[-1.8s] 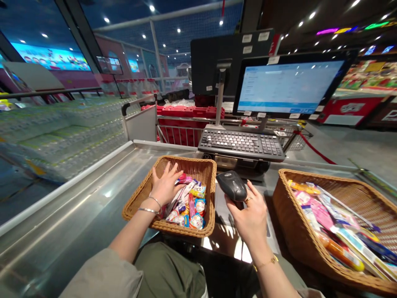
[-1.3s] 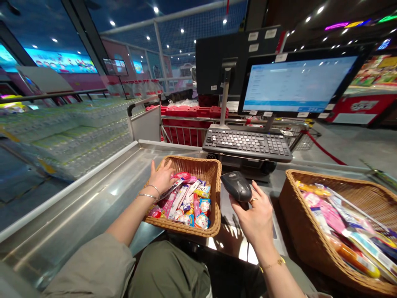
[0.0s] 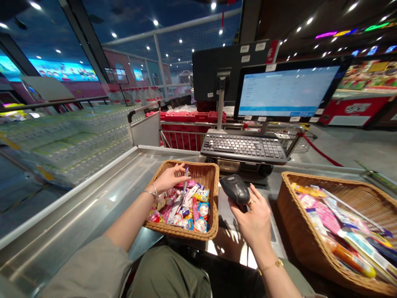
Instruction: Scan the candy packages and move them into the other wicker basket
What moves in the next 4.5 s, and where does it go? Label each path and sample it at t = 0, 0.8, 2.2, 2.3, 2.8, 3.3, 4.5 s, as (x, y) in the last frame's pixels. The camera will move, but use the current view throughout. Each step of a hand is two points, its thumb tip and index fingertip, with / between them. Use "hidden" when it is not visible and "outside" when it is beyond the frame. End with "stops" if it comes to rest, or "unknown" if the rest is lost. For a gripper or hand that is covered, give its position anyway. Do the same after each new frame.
black handheld barcode scanner: (235, 190) (236, 190) (236, 191) (236, 190) (237, 190) (238, 189) (263, 190)
long white and blue candy pack: (184, 183) (186, 177) (186, 195) (188, 196) (199, 198) (201, 180) (252, 167)
left hand: (189, 178)/(187, 176) (189, 181)/(185, 174) (177, 195)/(177, 190) (180, 196)/(179, 190) (191, 205)/(191, 198) (191, 186)/(190, 184) (228, 173)/(230, 170)
right hand: (233, 201)/(235, 197) (234, 201)/(236, 197) (235, 202)/(237, 197) (234, 202)/(237, 197) (236, 201)/(237, 197) (237, 201)/(239, 198) (264, 203)/(265, 197)

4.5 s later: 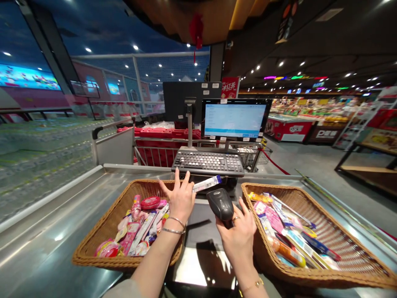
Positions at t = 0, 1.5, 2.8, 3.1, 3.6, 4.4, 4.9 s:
black handheld barcode scanner: (220, 204) (260, 208) (295, 212) (253, 207) (217, 199) (203, 197) (204, 197)
long white and blue candy pack: (205, 184) (228, 186) (288, 228) stops
left hand: (193, 190)/(195, 186) (217, 193)/(219, 189) (246, 204)/(245, 188) (217, 205)/(214, 189) (172, 204)/(171, 191) (159, 205)/(147, 199) (159, 204)/(145, 202)
right hand: (221, 216)/(222, 210) (256, 217)/(264, 209) (286, 220)/(291, 217) (248, 219)/(253, 212) (214, 210)/(218, 206) (201, 206)/(205, 204) (202, 206)/(206, 202)

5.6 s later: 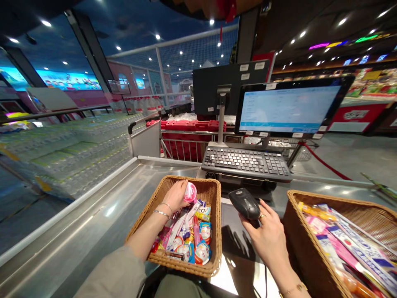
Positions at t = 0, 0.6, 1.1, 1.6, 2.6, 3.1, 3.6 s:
black handheld barcode scanner: (244, 204) (249, 205) (250, 208) (258, 212) (257, 215) (257, 216) (258, 218)
round red-pink candy container: (189, 193) (214, 188) (234, 188) (243, 192) stops
left hand: (188, 202)/(190, 182) (210, 197)/(213, 172) (228, 199)/(231, 174) (239, 201)/(238, 179) (237, 198)/(235, 178) stops
right hand: (244, 216)/(246, 210) (252, 218)/(252, 211) (261, 225)/(257, 213) (269, 229)/(265, 215) (268, 232)/(263, 217) stops

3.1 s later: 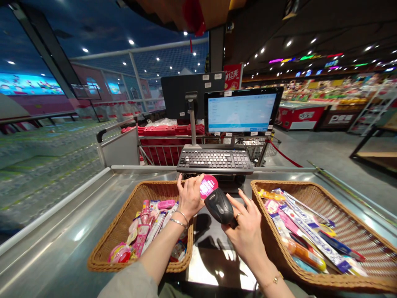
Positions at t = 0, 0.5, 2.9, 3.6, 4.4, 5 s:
black handheld barcode scanner: (220, 206) (220, 208) outside (350, 218) (228, 202) (213, 205)
round red-pink candy container: (208, 186) (208, 187) (311, 211) (307, 210) (302, 210) (302, 210)
left hand: (205, 192)/(203, 175) (207, 191)/(203, 175) (313, 226)/(306, 192) (280, 211)/(273, 187) (195, 214)/(189, 194) (157, 216)/(153, 203)
right hand: (230, 219)/(223, 207) (230, 219)/(224, 207) (378, 236)/(382, 247) (336, 225)/(347, 225) (226, 214)/(230, 206) (212, 217)/(216, 210)

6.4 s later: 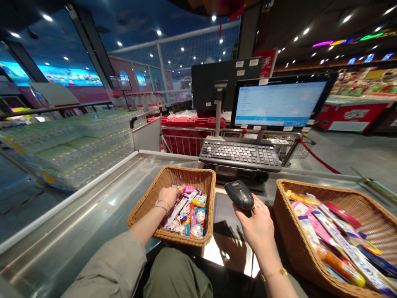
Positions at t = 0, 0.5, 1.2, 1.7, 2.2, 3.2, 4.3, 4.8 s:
black handheld barcode scanner: (239, 195) (242, 196) (245, 194) (245, 195) (246, 195) (248, 195) (267, 199) (270, 202)
small pink candy tube: (179, 190) (188, 185) (214, 192) (214, 190) (212, 192) (213, 192) (234, 181) (244, 179)
left hand: (179, 199)/(181, 197) (183, 192)/(189, 188) (204, 202)/(213, 199) (203, 200)/(214, 196) (209, 198)/(212, 189) (211, 199)/(214, 189) (227, 186)/(227, 174) (234, 185)/(236, 173)
right hand: (237, 206)/(240, 201) (240, 206)/(243, 201) (242, 206)/(246, 199) (243, 206)/(246, 199) (244, 206)/(248, 199) (246, 206)/(249, 198) (264, 210)/(267, 205) (270, 215)/(273, 205)

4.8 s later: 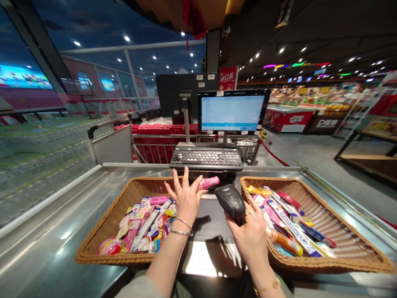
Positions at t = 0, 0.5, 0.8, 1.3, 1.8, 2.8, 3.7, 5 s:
black handheld barcode scanner: (230, 200) (228, 201) (227, 202) (226, 203) (227, 202) (287, 206) (326, 213) (359, 222)
small pink candy tube: (209, 182) (208, 182) (207, 182) (207, 182) (208, 182) (246, 187) (267, 190) (285, 196)
left hand: (202, 190)/(202, 177) (201, 190)/(200, 177) (201, 190)/(200, 177) (200, 191)/(199, 178) (202, 190)/(201, 177) (237, 193)/(237, 179) (255, 194)/(259, 182) (271, 196)/(286, 181)
right hand: (230, 213)/(233, 203) (228, 214)/(233, 202) (227, 215)/(230, 208) (228, 214)/(230, 209) (230, 215)/(230, 208) (282, 217)/(292, 207) (317, 218)/(338, 215) (342, 221)/(357, 227)

